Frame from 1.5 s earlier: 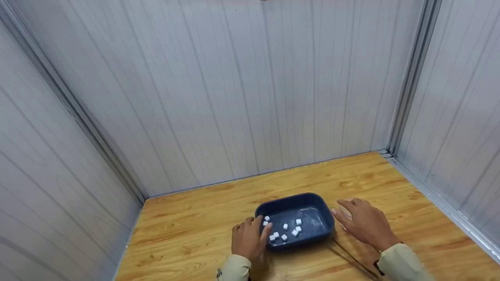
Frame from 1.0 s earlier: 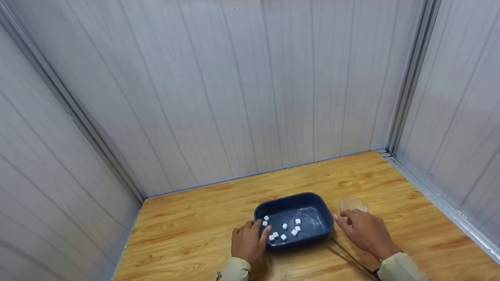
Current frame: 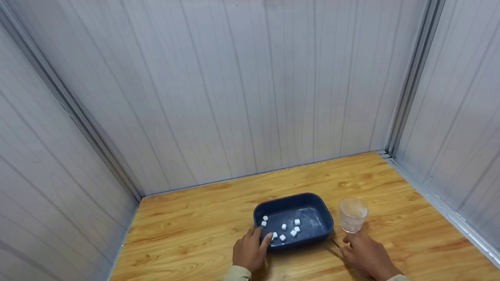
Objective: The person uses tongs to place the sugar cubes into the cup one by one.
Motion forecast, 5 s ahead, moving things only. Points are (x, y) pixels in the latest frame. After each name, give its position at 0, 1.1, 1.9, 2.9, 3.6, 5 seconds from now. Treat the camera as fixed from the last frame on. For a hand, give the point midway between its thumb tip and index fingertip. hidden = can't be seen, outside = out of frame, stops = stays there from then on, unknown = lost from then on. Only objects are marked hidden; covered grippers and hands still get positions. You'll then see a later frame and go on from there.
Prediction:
metal tongs: (339, 251) (340, 252) (340, 249) (339, 237) (320, 232) (307, 225)
right hand: (340, 246) (342, 258) (347, 256) (339, 241) (325, 236) (313, 228)

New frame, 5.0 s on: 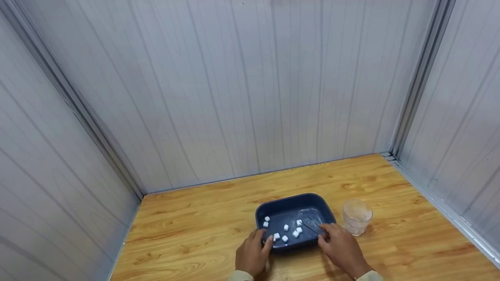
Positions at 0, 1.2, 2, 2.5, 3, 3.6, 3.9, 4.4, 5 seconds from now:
metal tongs: (314, 228) (314, 228) (313, 228) (312, 228) (312, 227) (311, 227) (312, 227) (317, 224) (322, 221)
white sugar cube: (299, 222) (299, 222) (299, 222) (299, 222) (301, 223) (301, 222) (302, 221) (307, 217) (311, 213)

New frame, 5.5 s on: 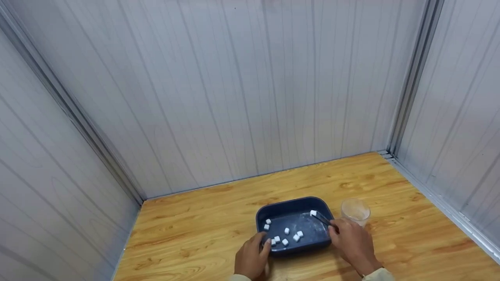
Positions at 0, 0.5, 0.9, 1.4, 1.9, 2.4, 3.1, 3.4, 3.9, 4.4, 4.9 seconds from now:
metal tongs: (325, 221) (333, 218) (339, 216) (346, 214) (352, 214) (358, 214) stops
white sugar cube: (313, 212) (321, 209) (327, 207) (334, 205) (339, 204) (345, 204) (350, 207) (349, 209) (348, 210) (350, 228) (350, 228)
right hand: (327, 224) (334, 221) (341, 219) (348, 218) (354, 218) (360, 217) (361, 220) (359, 220) (359, 220) (358, 219) (359, 216)

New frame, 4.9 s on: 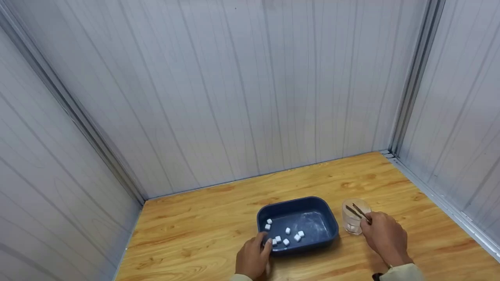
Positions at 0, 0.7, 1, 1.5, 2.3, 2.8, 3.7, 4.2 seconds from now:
metal tongs: (359, 212) (351, 212) (343, 214) (333, 220) (319, 228) (316, 229) (304, 231) (300, 232)
right hand: (360, 216) (353, 215) (346, 216) (335, 223) (322, 231) (318, 231) (305, 234) (302, 235)

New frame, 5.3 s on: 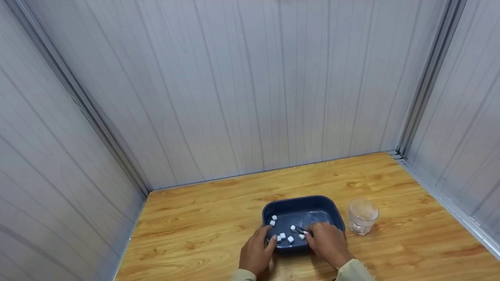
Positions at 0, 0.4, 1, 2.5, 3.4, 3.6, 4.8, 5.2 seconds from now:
metal tongs: (303, 231) (303, 231) (302, 231) hidden (312, 228) (313, 227) (323, 225) (330, 222)
white sugar cube: (293, 228) (293, 228) (293, 229) hidden (302, 223) (303, 223) (312, 219) (319, 216)

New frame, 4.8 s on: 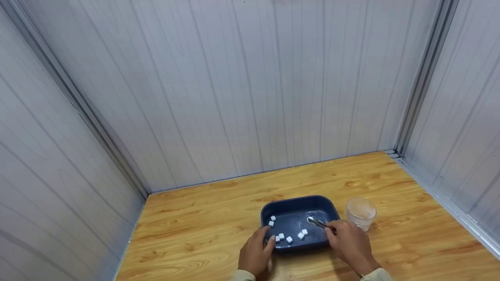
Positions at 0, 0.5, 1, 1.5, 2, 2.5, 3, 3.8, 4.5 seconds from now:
metal tongs: (321, 225) (328, 222) (335, 218) (344, 216) (350, 214) (357, 212) stops
white sugar cube: (310, 219) (317, 216) (324, 212) (331, 209) (338, 207) (344, 205) (351, 205) hidden hidden
right hand: (323, 226) (330, 223) (337, 221) (345, 218) (353, 217) (360, 214) (367, 215) stops

